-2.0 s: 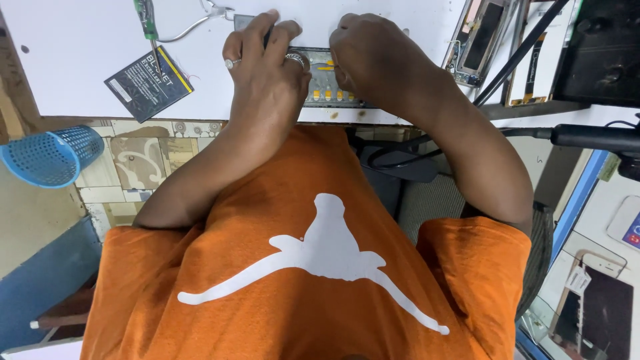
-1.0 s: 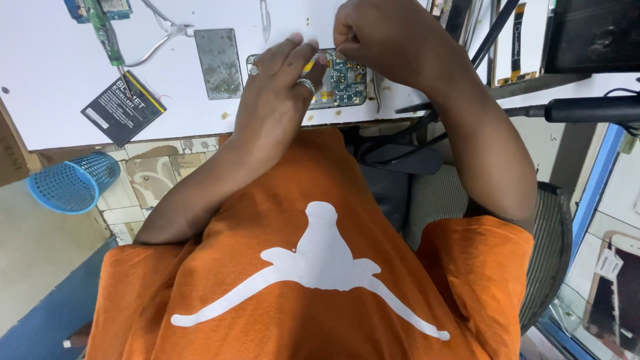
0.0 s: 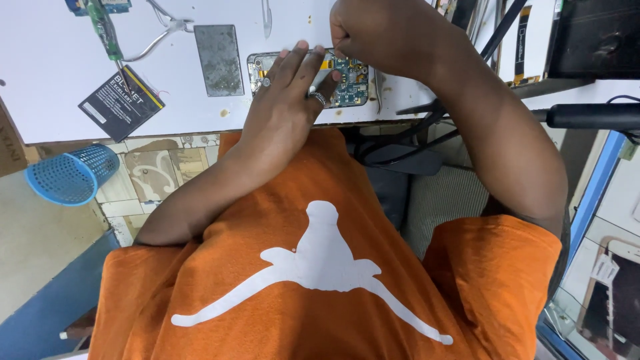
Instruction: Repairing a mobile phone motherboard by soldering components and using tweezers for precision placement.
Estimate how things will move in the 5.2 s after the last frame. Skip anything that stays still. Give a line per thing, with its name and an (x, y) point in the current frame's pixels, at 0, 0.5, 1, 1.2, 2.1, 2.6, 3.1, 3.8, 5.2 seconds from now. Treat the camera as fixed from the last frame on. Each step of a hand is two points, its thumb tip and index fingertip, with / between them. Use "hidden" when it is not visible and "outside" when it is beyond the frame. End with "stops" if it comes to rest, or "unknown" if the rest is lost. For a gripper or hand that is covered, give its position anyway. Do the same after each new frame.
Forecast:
opened phone body with exposed motherboard: (322, 78) (319, 77) (319, 78) (316, 79) (331, 88) (311, 145) (298, 150) (308, 149) (302, 151)
left hand: (323, 93)/(335, 76) (332, 87)/(328, 72) (328, 89)/(333, 77) (335, 112)/(321, 96) (328, 131)/(306, 77) (288, 122)/(298, 117) (282, 139)/(286, 123) (283, 144)/(291, 126) (275, 154)/(286, 131)
right hand: (344, 42)/(350, 52) (338, 36)/(362, 53) (339, 35)/(354, 50) (350, 28)/(365, 54) (372, 109)/(414, 85) (311, 114)/(337, 88) (300, 126)/(325, 98) (307, 141)/(336, 102) (297, 147)/(329, 110)

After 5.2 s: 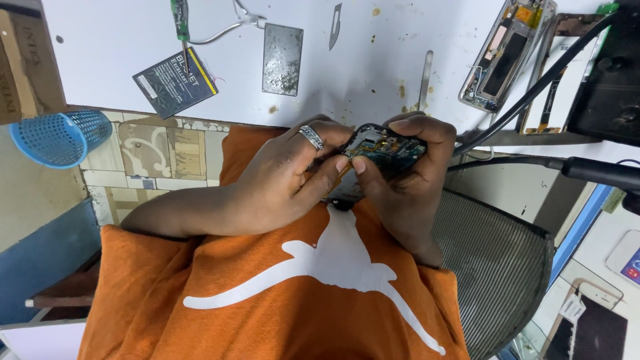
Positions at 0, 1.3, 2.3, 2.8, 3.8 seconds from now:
opened phone body with exposed motherboard: (368, 163) (343, 178) (420, 214) outside outside
left hand: (341, 161)/(351, 141) (336, 146)/(348, 139) (313, 129)/(324, 111) (377, 164)/(385, 156) (435, 171)/(433, 166)
right hand: (359, 157)/(402, 131) (355, 149)/(391, 122) (329, 177)/(343, 159) (408, 219)/(394, 199) (523, 234)/(503, 217)

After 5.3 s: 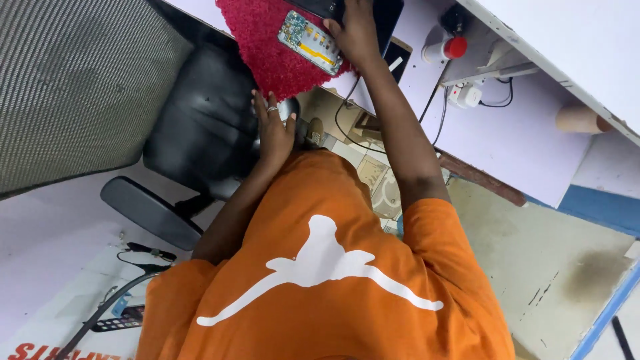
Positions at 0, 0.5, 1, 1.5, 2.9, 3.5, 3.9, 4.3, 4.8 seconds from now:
opened phone body with exposed motherboard: (311, 43) (311, 43) (311, 43) (311, 43) (311, 43) (311, 43) (311, 43) (311, 43) (342, 81)
black BL-34ET battery with yellow stripe: hidden hidden hidden hidden (339, 231) (344, 117) (322, 56) (329, 70) (335, 81)
black phone midframe with camera cutout: hidden hidden hidden (280, 173) (390, 263) (316, 150) (318, 141) (304, 127) (315, 119)
dark blue-grey phone back cover: (322, 6) (323, 9) (349, 55) stops
left hand: (293, 114)/(271, 93) (270, 116)/(248, 103) (238, 110)/(228, 87) (300, 172)/(286, 158) (387, 287)/(393, 250) (297, 149)/(285, 142) (302, 134)/(293, 120) (291, 117)/(279, 103) (301, 108)/(295, 96)
right hand: (326, 20)/outside (318, 23)/outside (295, 113)/(301, 60) (296, 126)/(282, 129) (342, 223)/(339, 215) (343, 112)/(346, 109) (334, 64)/(336, 65) (338, 79)/(338, 69) (341, 101)/(338, 83)

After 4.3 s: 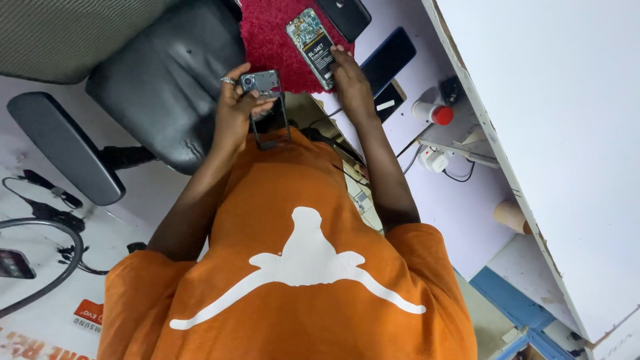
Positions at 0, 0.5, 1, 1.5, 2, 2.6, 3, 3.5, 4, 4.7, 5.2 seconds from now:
opened phone body with exposed motherboard: (313, 47) (316, 55) (324, 58) (316, 66) (313, 64) (316, 66) (316, 65) (316, 65) (317, 65) (311, 74) (297, 67)
black BL-34ET battery with yellow stripe: (321, 56) (323, 71) (323, 76) (315, 80) (313, 76) (314, 78) (314, 76) (313, 78) (317, 77) (306, 85) (295, 75)
black phone midframe with camera cutout: (266, 108) (284, 105) (306, 80) (309, 70) (308, 66) (309, 68) (309, 66) (309, 67) (312, 68) (299, 74) (288, 66)
dark blue-grey phone back cover: (346, 16) (346, 16) (346, 16) (346, 16) (346, 16) (346, 16) (346, 16) (346, 16) (346, 16) (346, 16) (355, 43)
left hand: (256, 89)/(249, 67) (274, 85)/(271, 69) (288, 64)/(282, 49) (304, 63)/(293, 46) (296, 53)/(292, 49) (296, 50)/(299, 33) (297, 44)/(300, 35) (293, 46)/(299, 38) (293, 46)/(300, 37) (266, 43)/(276, 46) (259, 31)/(264, 34)
right hand: (329, 73)/(332, 61) (322, 98)/(326, 77) (307, 112)/(328, 79) (305, 104)/(333, 67) (307, 92)/(330, 69) (303, 92)/(336, 69) (304, 90)/(328, 67) (304, 90)/(330, 66) (310, 93)/(340, 65) (327, 99)/(322, 88) (355, 36)/(356, 29)

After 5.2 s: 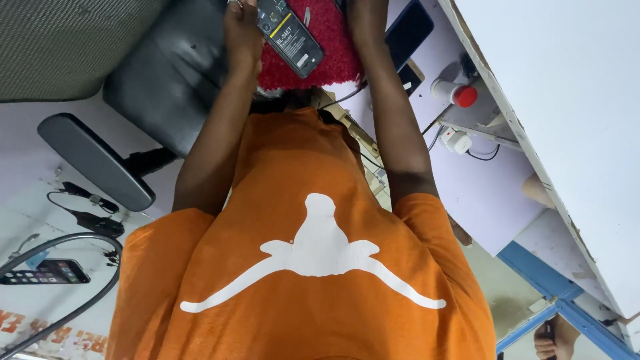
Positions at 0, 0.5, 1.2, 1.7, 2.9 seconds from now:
opened phone body with exposed motherboard: (288, 37) (297, 28) (293, 23) (296, 21) (314, 44)
black phone midframe with camera cutout: (286, 34) (295, 25) (290, 19) hidden hidden
dark blue-grey phone back cover: (341, 5) (329, 10) (311, 18) (292, 21) (310, 41)
left hand: outside/(257, 0) outside outside outside (281, 18)/(295, 5)

